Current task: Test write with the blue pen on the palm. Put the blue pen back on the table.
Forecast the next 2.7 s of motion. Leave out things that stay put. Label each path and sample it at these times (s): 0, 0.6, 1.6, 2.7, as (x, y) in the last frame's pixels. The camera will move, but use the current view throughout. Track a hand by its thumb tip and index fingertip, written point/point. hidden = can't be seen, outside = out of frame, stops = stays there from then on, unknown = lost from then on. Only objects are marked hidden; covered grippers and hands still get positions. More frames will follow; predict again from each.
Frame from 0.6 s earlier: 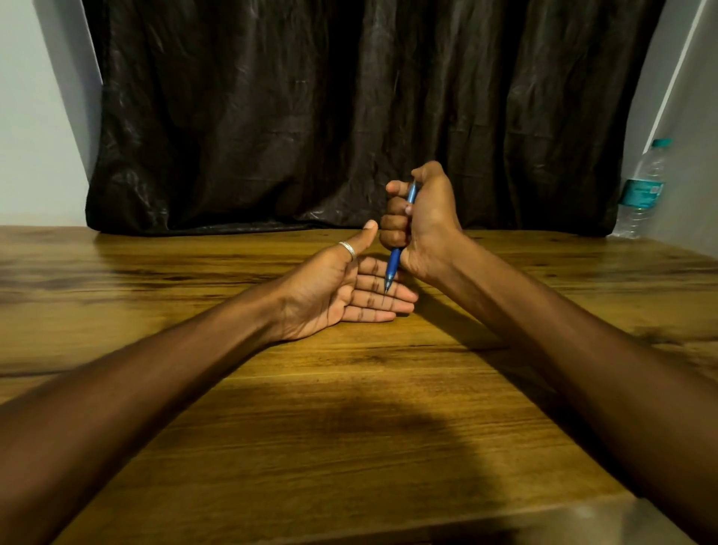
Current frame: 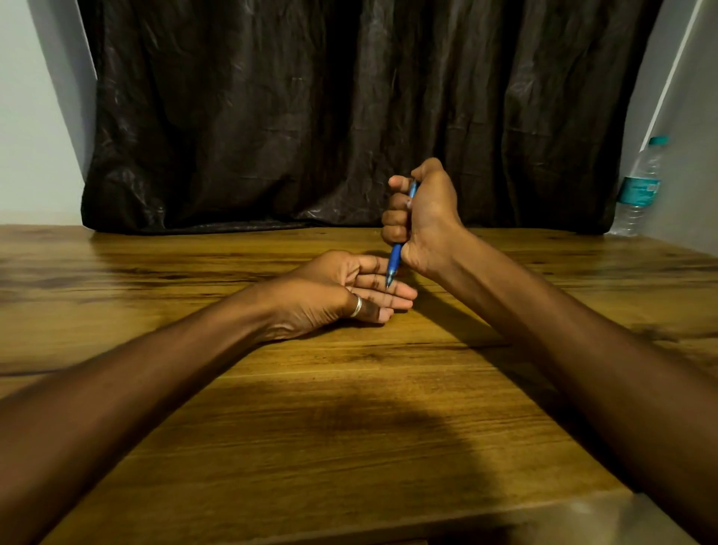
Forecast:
blue pen: (402, 233) (400, 236) (351, 220) (378, 286)
left hand: (382, 319)/(408, 274) (390, 303)/(407, 277) (346, 233)/(355, 239) (353, 280)/(344, 287)
right hand: (411, 178)/(395, 187) (409, 181)/(393, 189) (354, 207)/(346, 213) (375, 276)/(375, 277)

